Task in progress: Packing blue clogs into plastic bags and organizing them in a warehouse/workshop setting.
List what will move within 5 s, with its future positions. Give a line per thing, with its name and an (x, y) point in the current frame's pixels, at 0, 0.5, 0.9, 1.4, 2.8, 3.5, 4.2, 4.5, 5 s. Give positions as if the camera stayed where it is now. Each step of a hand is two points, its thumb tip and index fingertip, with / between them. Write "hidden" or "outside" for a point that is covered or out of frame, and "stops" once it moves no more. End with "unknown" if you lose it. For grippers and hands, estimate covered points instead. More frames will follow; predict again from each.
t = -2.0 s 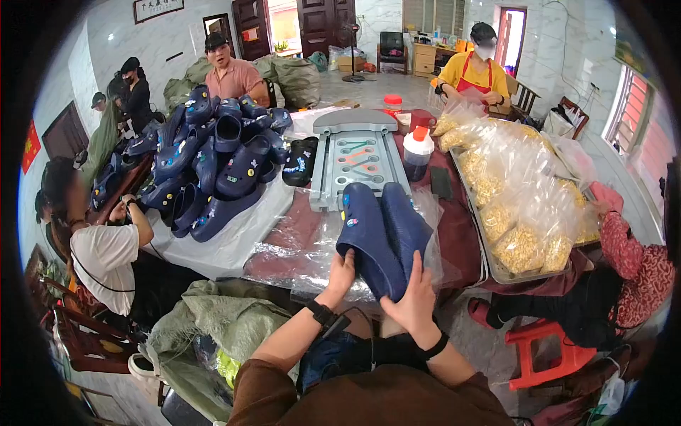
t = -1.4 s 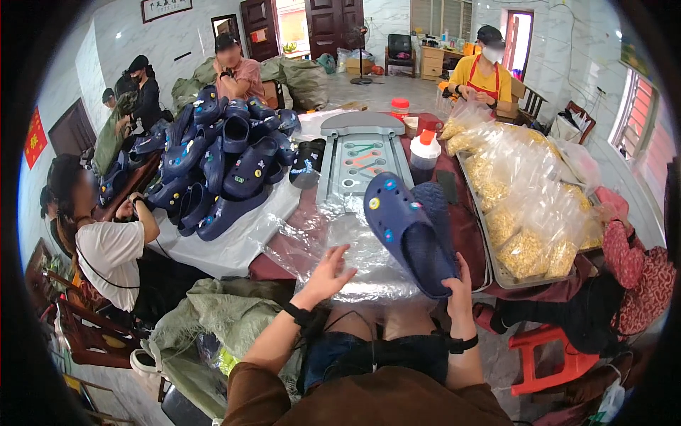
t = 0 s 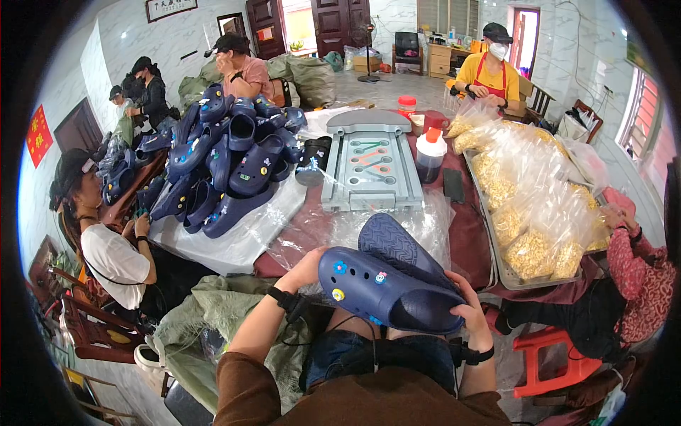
pair of navy clogs with charms: (392, 279) (389, 285) (393, 272) (378, 260) (402, 266) (392, 271) (382, 264) stops
clear plastic bag: (325, 240) (320, 233) (302, 239) (299, 219) (317, 216) (304, 217) (322, 193) (329, 195) (314, 199)
left hand: (337, 270)/(341, 253) (324, 241)/(325, 243) (316, 247)/(321, 239) (341, 273)/(344, 251) (336, 252)/(358, 228) (342, 243)/(355, 215) (378, 280)/(367, 223) (367, 296)/(371, 241) (363, 290)/(370, 243)
right hand: (455, 313)/(445, 273) (449, 317)/(442, 275) (453, 307)/(445, 272) (450, 307)/(441, 260) (441, 308)/(455, 271) (414, 307)/(430, 284) (389, 270)/(400, 240) (409, 255)/(410, 230) (402, 218)/(385, 191)

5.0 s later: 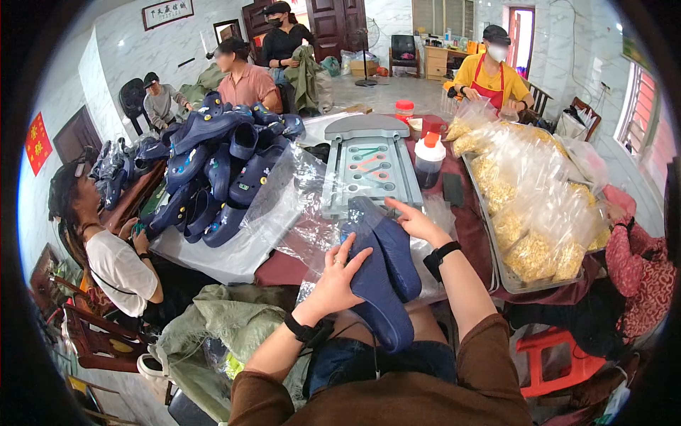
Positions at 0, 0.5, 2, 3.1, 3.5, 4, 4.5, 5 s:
pair of navy clogs with charms: (380, 272) (367, 264) (359, 252) (385, 246) (391, 240) (382, 243) (371, 254) (354, 253)
clear plastic bag: (314, 208) (333, 202) (364, 199) (374, 190) (378, 186) (356, 198) (347, 212) (341, 228)
left hand: (364, 298)/(371, 251) (346, 277)/(353, 238) (323, 254)/(319, 232) (344, 228)/(343, 223) (347, 219)/(346, 215) (332, 231)/(335, 232) (322, 259)/(310, 239) (334, 290)/(299, 257)
right hand: (402, 224)/(385, 198) (392, 224)/(382, 218) (383, 305)/(408, 244) (387, 295)/(419, 255) (410, 279)/(428, 254) (407, 282)/(420, 258) (391, 298)/(408, 268) (359, 315)/(372, 278)

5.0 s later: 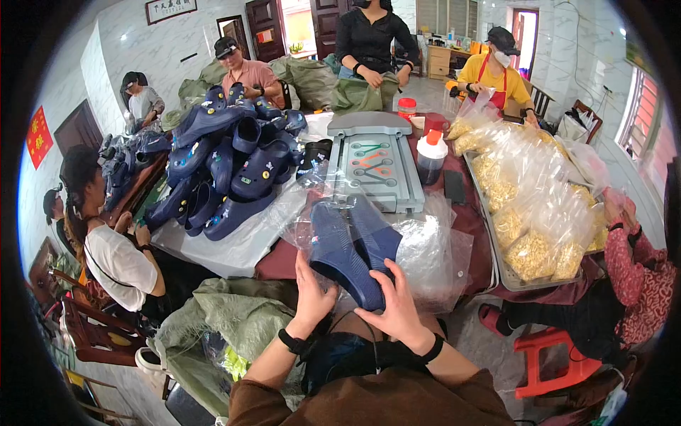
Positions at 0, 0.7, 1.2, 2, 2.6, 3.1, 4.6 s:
clear plastic bag: (343, 222) (345, 231) (352, 233) (366, 230) (364, 242) (353, 242) (346, 251)
left hand: (334, 284)/(301, 250) (372, 317)/(319, 260) (363, 308)/(333, 261) (324, 293)/(310, 265) (300, 276)/(292, 247) (335, 306)/(344, 284) (348, 308)/(330, 300)
right hand: (360, 309)/(374, 272) (392, 247)/(389, 221) (400, 256)/(404, 247) (358, 312)/(385, 255) (350, 341)/(375, 267) (367, 312)/(400, 263) (385, 303)/(395, 280)

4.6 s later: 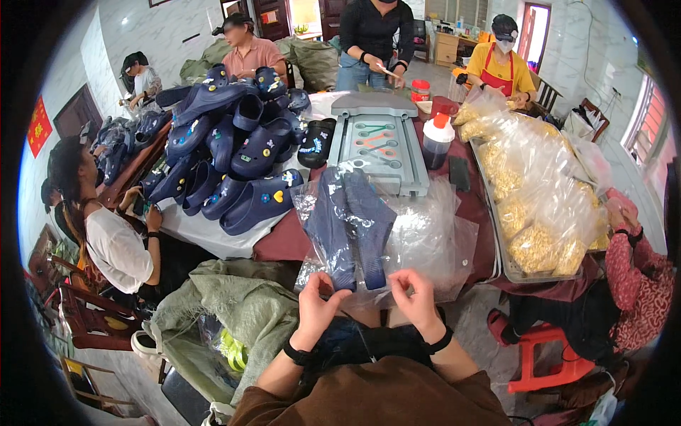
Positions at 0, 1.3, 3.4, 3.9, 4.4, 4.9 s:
pair of navy clogs with charms: (350, 227) (320, 236) (200, 357) stops
clear plastic bag: (348, 232) (319, 238) (198, 353) stops
navy clog with yellow heart charm: (259, 204) (259, 204) (259, 204) (259, 204) (268, 198) (270, 221)
left hand: (347, 292)/(329, 284) (366, 293)/(312, 256) (230, 393)/(200, 365) (247, 276)/(237, 252) (242, 198)/(241, 176) (243, 208)/(245, 204)
right hand: (386, 289)/(397, 265) (361, 341)/(355, 280) (384, 268)/(399, 243) stops

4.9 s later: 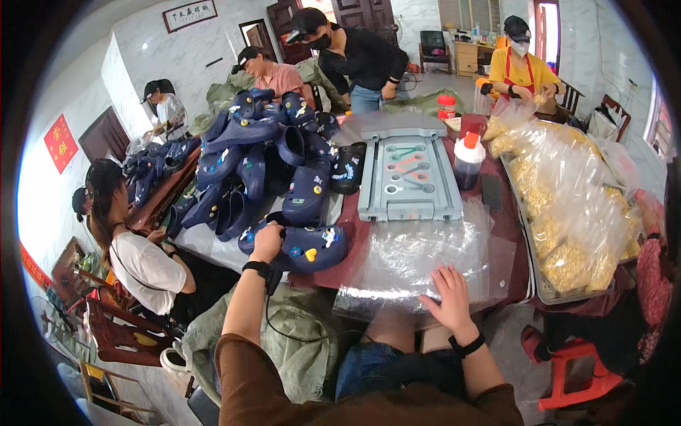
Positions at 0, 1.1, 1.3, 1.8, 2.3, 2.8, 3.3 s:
navy clog with yellow heart charm: (304, 247) (407, 301) (409, 299) (402, 299) (386, 260) (481, 257) (389, 272)
navy clog with charms: (253, 237) (401, 245) (403, 246) (399, 248) (429, 261) stops
left hand: (277, 235)/(279, 231) (389, 269)/(401, 259) (394, 269)/(405, 257) (390, 323)/(388, 306) (390, 291)/(390, 295) (439, 296)/(433, 273) (393, 296)/(380, 277)
right hand: (422, 298)/(435, 273) (464, 237)/(456, 232) (441, 275)/(451, 249) (422, 303)/(432, 271) (434, 307)/(454, 262) (483, 284)/(506, 260) (414, 296)/(422, 259)

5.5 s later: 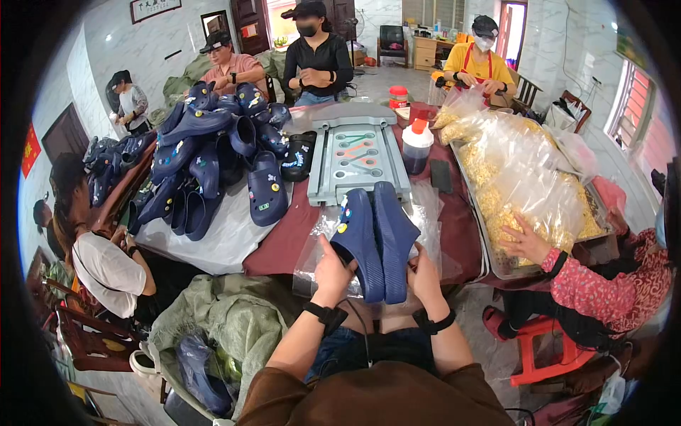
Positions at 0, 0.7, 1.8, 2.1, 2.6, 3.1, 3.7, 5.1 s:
navy clog with yellow heart charm: (359, 243) (363, 234) (437, 233) (436, 234) (423, 242) (397, 253) (410, 249) (364, 270)
navy clog with charms: (395, 240) (394, 219) (443, 205) (456, 201) (446, 199) (427, 225) (440, 227) (396, 241)
clear plastic bag: (367, 253) (367, 253) (355, 248) (351, 248) (355, 239) (341, 225) (334, 227) (288, 238)
left hand: (354, 263)/(315, 235) (363, 271)/(322, 238) (338, 277)/(331, 256) (329, 256)/(327, 240) (333, 235)/(334, 211) (324, 231)/(314, 207) (351, 287)/(352, 264) (332, 274)/(345, 279)
right hand: (403, 265)/(416, 243) (370, 281)/(402, 232) (456, 279)/(464, 242) (455, 282)/(464, 243) (446, 288)/(458, 247) (426, 294)/(447, 248) (437, 286)/(457, 248) (404, 299)/(415, 255)

